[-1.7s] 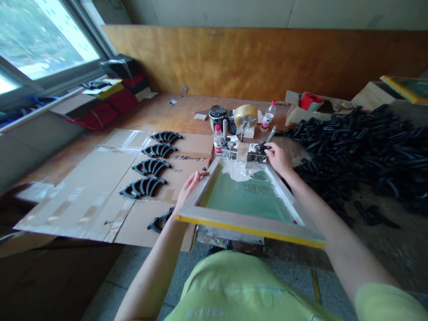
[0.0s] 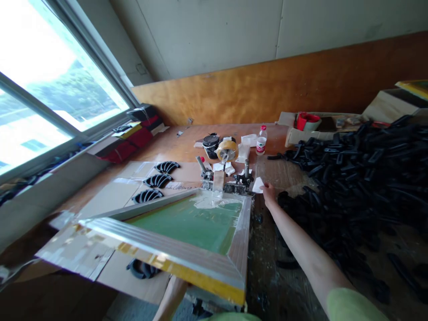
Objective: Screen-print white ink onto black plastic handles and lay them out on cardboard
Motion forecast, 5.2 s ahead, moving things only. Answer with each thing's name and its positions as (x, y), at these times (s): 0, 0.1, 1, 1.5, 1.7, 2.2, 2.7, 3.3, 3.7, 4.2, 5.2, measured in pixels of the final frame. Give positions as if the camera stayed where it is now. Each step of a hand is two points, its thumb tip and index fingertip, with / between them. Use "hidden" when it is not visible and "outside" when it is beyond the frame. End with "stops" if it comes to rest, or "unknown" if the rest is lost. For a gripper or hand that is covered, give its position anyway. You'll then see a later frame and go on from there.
yellow-edged screen printing frame: (194, 227) (194, 227) (194, 227) (194, 227) (194, 227) (194, 227) (194, 227) (194, 227) (194, 227) (184, 246) (208, 253)
small wooden squeegee: (218, 181) (218, 181) (218, 181) (218, 181) (218, 181) (218, 181) (218, 181) (218, 181) (218, 181) (218, 181) (203, 235)
white wiping tissue: (258, 185) (264, 188) (193, 250) (197, 255) (208, 274) (270, 189) (253, 184) hidden hidden hidden hidden
black plastic handle: hidden hidden (174, 267) (174, 268) (180, 266) (184, 265) (214, 262) (280, 297) hidden hidden hidden
black plastic handle: hidden hidden hidden hidden hidden hidden (287, 208) (257, 226) (218, 227) hidden hidden
right hand: (260, 187)/(261, 185) (266, 190)/(266, 187) (190, 270)/(178, 261) (194, 275)/(183, 267) (203, 288)/(193, 287) (272, 192)/(272, 184) (288, 211)/(288, 209) (253, 228)/(256, 220) (220, 234)/(216, 229) unknown

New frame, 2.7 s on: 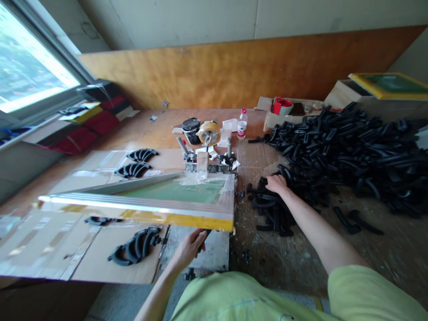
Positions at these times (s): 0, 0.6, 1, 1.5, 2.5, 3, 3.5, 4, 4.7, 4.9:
yellow-edged screen printing frame: (167, 196) (167, 196) (167, 196) (171, 218) (198, 227) (200, 227) (217, 185) (206, 167) stops
small wooden squeegee: (202, 162) (202, 162) (202, 162) (202, 162) (207, 205) (204, 192) (210, 163) stops
bunch of nested black handles: (140, 244) (140, 244) (140, 244) (140, 244) (140, 244) (140, 244) (140, 244) (140, 244) (125, 249) (125, 249)
black plastic handle: (118, 258) (118, 258) (118, 258) (118, 258) (118, 258) (118, 258) (118, 258) (118, 258) (102, 270) (99, 270)
black plastic handle: (203, 233) (260, 246) hidden hidden hidden hidden hidden hidden hidden hidden
black plastic handle: (265, 183) (240, 198) (205, 204) hidden hidden hidden (207, 206) (160, 233) (153, 230) (154, 228)
left hand: (205, 232)/(208, 230) (215, 235)/(220, 229) (158, 219)/(167, 214) (117, 200)/(144, 198) (162, 225)/(170, 214) (158, 226)/(168, 214) (125, 188)/(142, 182) (141, 241)/(154, 246) (107, 267)/(111, 277) (113, 266)/(117, 263)
right hand: (266, 185)/(266, 184) (237, 199)/(239, 193) (207, 210)/(203, 207) unknown

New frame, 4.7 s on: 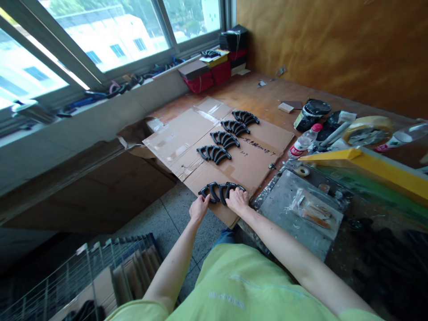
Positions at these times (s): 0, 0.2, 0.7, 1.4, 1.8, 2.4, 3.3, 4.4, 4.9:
yellow-edged screen printing frame: (378, 178) (378, 178) (378, 178) (378, 178) (378, 178) (378, 178) (378, 178) (378, 178) (334, 232)
bunch of nested black handles: (221, 191) (222, 191) (221, 192) (221, 185) (220, 181) (218, 181) (201, 164) (207, 171) (207, 171)
black plastic handle: (204, 193) (204, 193) (202, 196) (203, 186) (202, 182) (202, 181) (190, 161) hidden hidden
black plastic handle: (237, 188) (237, 187) (236, 188) (238, 183) (236, 182) (232, 182) (207, 173) hidden hidden
left hand: (210, 195)/(207, 202) (216, 198)/(215, 196) (217, 200)/(216, 200) (222, 189)/(217, 189) (220, 186)/(215, 186) (227, 194)/(222, 183) (210, 178)/(205, 165) (293, 175)/(287, 168) (304, 178)/(300, 183)
right hand: (227, 199)/(232, 194) (227, 198)/(233, 194) (232, 198)/(234, 196) (227, 190)/(230, 191) (225, 191)/(228, 189) (229, 189)/(226, 186) (233, 188)/(229, 183) (324, 220)/(317, 210) (402, 229)/(398, 214)

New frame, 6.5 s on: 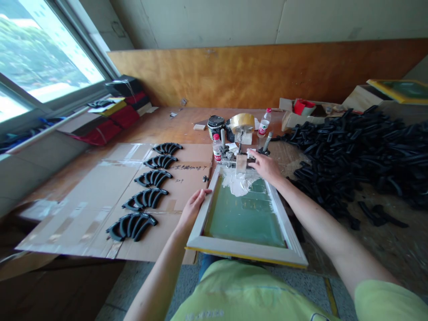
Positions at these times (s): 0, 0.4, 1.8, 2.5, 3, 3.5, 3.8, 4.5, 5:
yellow-edged screen printing frame: (243, 210) (257, 173) (245, 205) (239, 213) (242, 212) (258, 174) (258, 173) (258, 173) (246, 205)
small wooden squeegee: (241, 163) (243, 157) (243, 157) (245, 190) (241, 167) (246, 156) stops
black plastic handle: hidden (245, 194) hidden (196, 206) stops
black plastic handle: hidden hidden hidden hidden hidden (246, 194) (220, 205) (189, 209) (189, 209)
left hand: (206, 191)/(210, 190) (210, 175)/(217, 177) (200, 186)/(209, 187) (213, 205)/(211, 200) (210, 200)/(209, 194) (211, 174)/(213, 172) (218, 203)/(223, 210) (196, 188)/(197, 195) (202, 187)/(210, 187)
right hand: (253, 164)/(252, 154) (250, 199)/(248, 194) (268, 185)/(263, 184) (247, 195)/(244, 198) (242, 173)/(238, 162) (254, 195)/(254, 192) (251, 203)/(246, 202) (255, 194)/(248, 190) (271, 185)/(265, 187)

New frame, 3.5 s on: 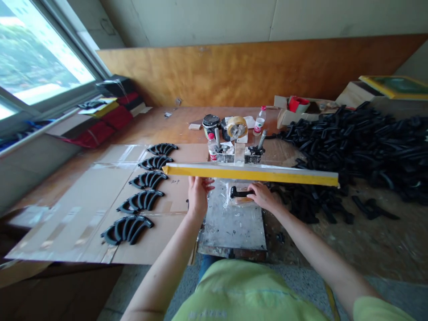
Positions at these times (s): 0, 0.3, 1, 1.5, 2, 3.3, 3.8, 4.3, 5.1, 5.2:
yellow-edged screen printing frame: (249, 173) (249, 172) (249, 172) (238, 205) (235, 213) (250, 177) (244, 171) (244, 171) (238, 211) (237, 213)
small wooden squeegee: (239, 153) (239, 153) (239, 153) (239, 153) (235, 181) (244, 156) stops
black plastic handle: (241, 193) (215, 205) (183, 211) stops
black plastic handle: hidden hidden (245, 189) hidden hidden (242, 193) (177, 215) (180, 217) (174, 216) (174, 216)
left hand: (205, 174)/(208, 173) (213, 203)/(219, 210) (191, 189)/(192, 196) (195, 188)/(205, 187) (209, 207)/(207, 200) (199, 172)/(205, 170) (182, 212)/(186, 221) (186, 210)/(182, 220) (200, 199)/(205, 197) (205, 206)/(205, 199)
right hand: (250, 194)/(250, 191) (247, 202)/(241, 201) (251, 193)/(244, 189) (266, 184)/(261, 185) (239, 183)/(236, 183) (251, 193)/(249, 189) (281, 198)/(282, 195) (297, 189)/(297, 185) unknown

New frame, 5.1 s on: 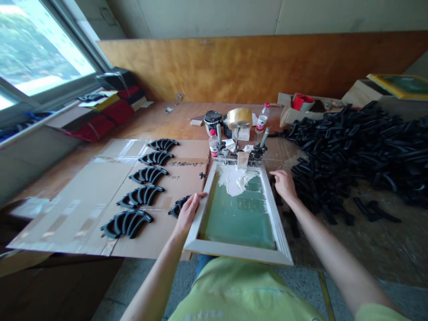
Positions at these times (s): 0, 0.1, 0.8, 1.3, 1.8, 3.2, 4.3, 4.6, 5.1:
yellow-edged screen printing frame: (238, 209) (237, 210) (236, 209) (238, 208) (250, 169) (244, 193) (237, 210) (239, 209) (257, 171)
small wooden squeegee: (243, 160) (243, 160) (234, 186) (234, 159) (238, 152) (238, 152) (236, 196) (237, 160) (239, 150)
black plastic handle: hidden hidden hidden hidden (242, 191) (165, 219) stops
left hand: (199, 195)/(205, 194) (205, 202)/(205, 196) (208, 204)/(207, 199) (199, 194)/(204, 189) (217, 185)/(222, 185) (191, 172)/(204, 175) (208, 204)/(207, 197) (197, 192)/(204, 189) (210, 179)/(216, 179)

